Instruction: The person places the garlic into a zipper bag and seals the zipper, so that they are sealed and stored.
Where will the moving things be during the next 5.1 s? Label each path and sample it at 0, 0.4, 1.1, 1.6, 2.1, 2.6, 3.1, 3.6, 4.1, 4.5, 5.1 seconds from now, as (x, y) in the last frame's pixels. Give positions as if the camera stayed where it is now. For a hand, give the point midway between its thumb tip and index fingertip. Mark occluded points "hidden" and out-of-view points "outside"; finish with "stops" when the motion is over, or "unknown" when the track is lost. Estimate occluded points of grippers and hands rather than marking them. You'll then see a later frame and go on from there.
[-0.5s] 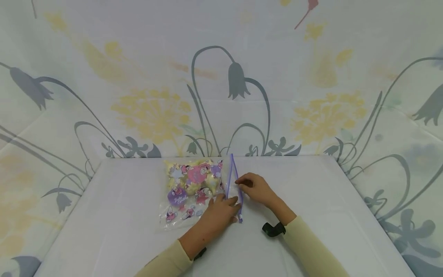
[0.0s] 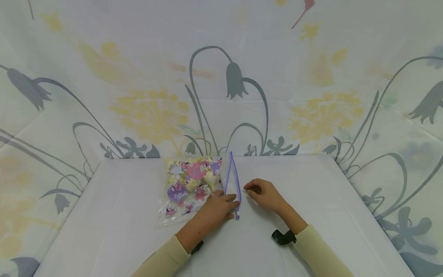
left hand: (239, 209) (239, 208) (238, 209) (234, 222) (244, 226) (244, 223) (244, 220) stops
right hand: (248, 189) (249, 194) (248, 200) (246, 206) (242, 206) (241, 208) (241, 209) (242, 216) (243, 219) (242, 215) (242, 215)

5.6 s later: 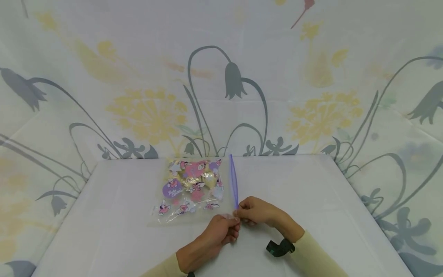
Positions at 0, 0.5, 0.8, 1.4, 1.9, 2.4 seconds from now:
right hand: (241, 216) (239, 195) (238, 183) (241, 163) (241, 159) unknown

